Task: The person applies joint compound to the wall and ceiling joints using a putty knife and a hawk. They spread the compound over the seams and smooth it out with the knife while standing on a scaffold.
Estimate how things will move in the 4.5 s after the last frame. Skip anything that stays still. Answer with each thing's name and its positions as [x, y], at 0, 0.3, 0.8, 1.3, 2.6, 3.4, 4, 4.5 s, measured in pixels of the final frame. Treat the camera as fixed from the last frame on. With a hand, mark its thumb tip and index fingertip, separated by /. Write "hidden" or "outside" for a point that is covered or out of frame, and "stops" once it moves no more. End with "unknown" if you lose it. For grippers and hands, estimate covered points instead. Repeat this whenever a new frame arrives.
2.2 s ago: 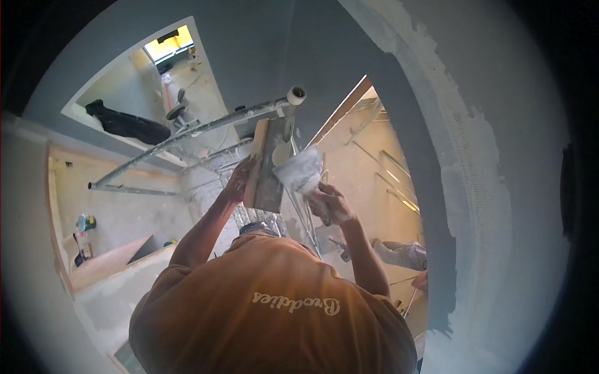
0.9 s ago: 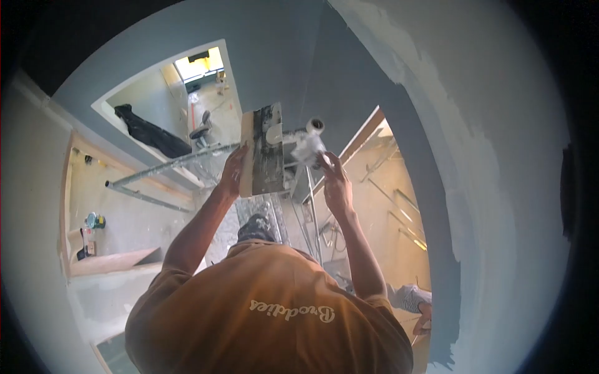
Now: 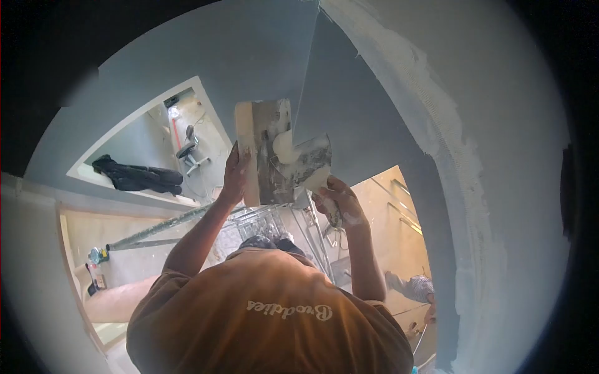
wide metal scraper with wooden grip (hawk): [264, 152] [260, 156] [220, 139] hidden hidden hidden hidden hidden
putty knife with handle: [311, 167] [313, 159] [333, 44] hidden hidden outside hidden hidden
left hand: [249, 153]/[249, 138] [240, 153]/[244, 137] [201, 133]/[216, 125] unknown
right hand: [323, 186]/[316, 176] [330, 176]/[321, 169] [327, 71]/[327, 60] unknown

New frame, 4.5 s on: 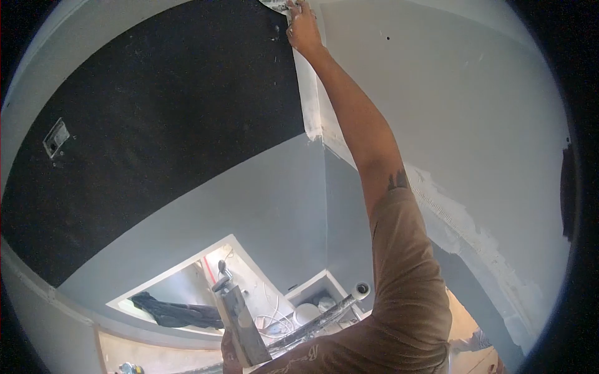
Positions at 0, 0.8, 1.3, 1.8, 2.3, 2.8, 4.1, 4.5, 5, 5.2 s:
wide metal scraper with wooden grip (hawk): hidden hidden [283, 270] [270, 266] [276, 281] [256, 298] [235, 320] [237, 322] [238, 319] [237, 315]
putty knife with handle: [283, 5] [311, 96] [312, 277] [327, 284] [338, 242] [297, 43] [281, 19] [290, 36] [302, 94] [301, 109]
right hand: [293, 24]/[291, 5] [321, 124]/[318, 100] [336, 288]/[322, 281] [346, 299]/[338, 294] [354, 263]/[342, 252] [313, 68]/[306, 43] [297, 37]/[291, 13] [303, 53]/[297, 32] [314, 112]/[310, 91] [314, 127]/[309, 105]

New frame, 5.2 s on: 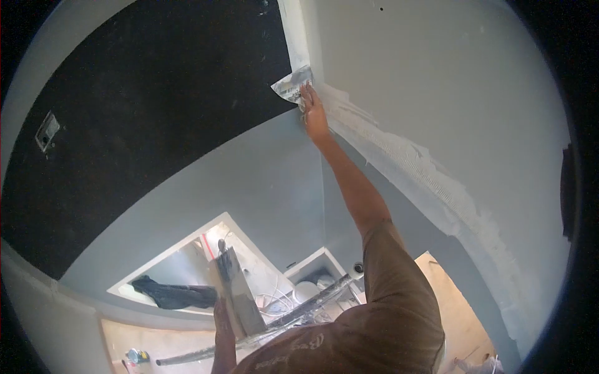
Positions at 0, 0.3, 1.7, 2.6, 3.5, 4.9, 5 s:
wide metal scraper with wooden grip (hawk): [236, 295] [235, 257] [251, 260] [223, 286] [228, 292] [261, 233] [259, 231]
putty knife with handle: [295, 87] [308, 150] [323, 107] [289, 48] [288, 53] [339, 236] [338, 238]
left hand: [220, 293]/[228, 284] [227, 268]/[223, 256] [234, 255]/[250, 258] [206, 288]/[219, 286] [210, 295]/[221, 288] [244, 237]/[248, 225] [243, 235]/[242, 224]
right hand: [308, 105]/[302, 83] [311, 172]/[309, 164] [322, 119]/[321, 100] [305, 66]/[297, 43] [304, 73]/[297, 51] [341, 257]/[336, 248] [344, 263]/[339, 252]

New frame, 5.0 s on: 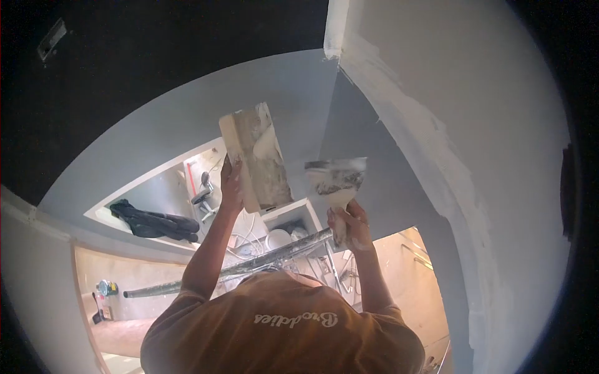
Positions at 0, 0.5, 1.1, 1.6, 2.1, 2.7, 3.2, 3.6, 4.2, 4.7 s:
wide metal scraper with wooden grip (hawk): [256, 158] [265, 165] [275, 190] [251, 159] [255, 158] [267, 183] [242, 215] [233, 224] [236, 228] [230, 229]
putty knife with handle: [337, 182] [306, 187] [289, 178] [336, 169] [303, 172] [338, 115] outside outside outside [328, 20]
left hand: [238, 158]/[238, 147] [252, 168]/[245, 155] [256, 183]/[270, 175] [232, 159]/[231, 148] [239, 160]/[239, 150] [251, 183]/[251, 168] [229, 213]/[228, 204] [219, 223]/[217, 215] [222, 227]/[221, 221] [217, 228]/[215, 220]
right hand: [338, 210]/[335, 197] [320, 207]/[312, 202] [316, 200]/[306, 185] [343, 189]/[338, 182] [317, 190]/[310, 186] [343, 146]/[337, 136] outside outside outside [335, 44]/[334, 21]

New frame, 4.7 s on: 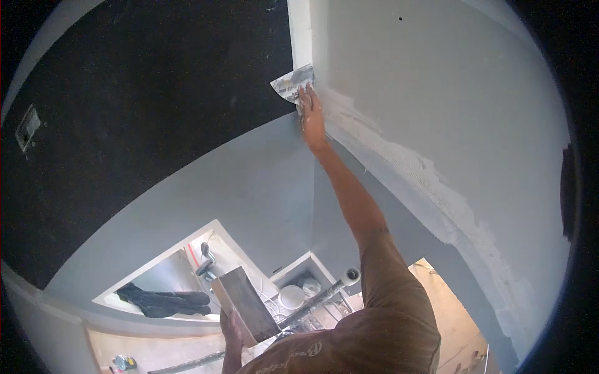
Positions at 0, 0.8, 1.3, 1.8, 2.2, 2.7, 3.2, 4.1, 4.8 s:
wide metal scraper with wooden grip (hawk): [244, 307] [245, 306] [245, 307] [243, 308] [243, 308] [244, 306] [245, 304] [246, 315] [250, 324]
putty knife with handle: [296, 85] [300, 57] [301, 52] [299, 46] [299, 48] [296, 52] [316, 216] [333, 318] [336, 304]
left hand: [231, 308]/[228, 301] [232, 307]/[230, 300] [233, 311]/[229, 303] [229, 310]/[229, 304] [229, 310]/[227, 303] [232, 311]/[229, 303] [230, 306]/[229, 300] [235, 315]/[229, 310] [236, 325]/[234, 320]
right hand: [307, 109]/[302, 86] [312, 89]/[311, 59] [313, 77]/[311, 53] [315, 75]/[310, 49] [312, 76]/[309, 50] [311, 81]/[306, 55] [332, 242]/[327, 220] [347, 321]/[334, 308] [358, 311]/[345, 303]

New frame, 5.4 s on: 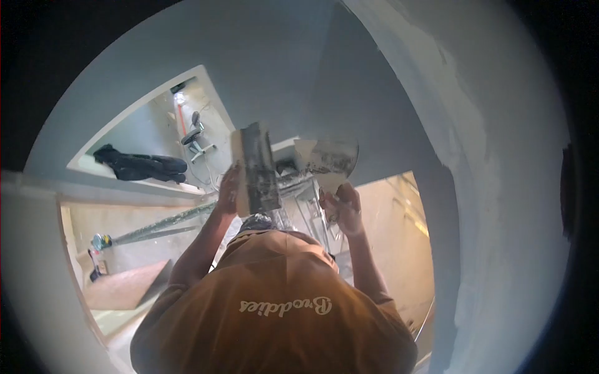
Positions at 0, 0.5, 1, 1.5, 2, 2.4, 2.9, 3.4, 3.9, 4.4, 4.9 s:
wide metal scraper with wooden grip (hawk): [256, 170] [230, 158] [169, 153] [196, 158] [199, 165] [193, 167] [193, 168] [193, 168] [198, 146] [204, 125] [237, 72]
putty knife with handle: [328, 165] [286, 167] [247, 158] [240, 109] hidden hidden hidden outside outside outside outside
left hand: [241, 172]/[249, 163] [213, 170]/[216, 147] [162, 166]/[152, 158] [185, 170]/[174, 155] [186, 170]/[180, 159] [179, 171]/[176, 164] [180, 173]/[179, 166] [180, 171]/[179, 166] [184, 149]/[183, 146] [189, 125]/[186, 121] [220, 67]/[223, 67]
right hand: [327, 192]/[325, 186] [311, 177]/[305, 166] [272, 177]/[267, 170] [269, 130]/[261, 124] unknown

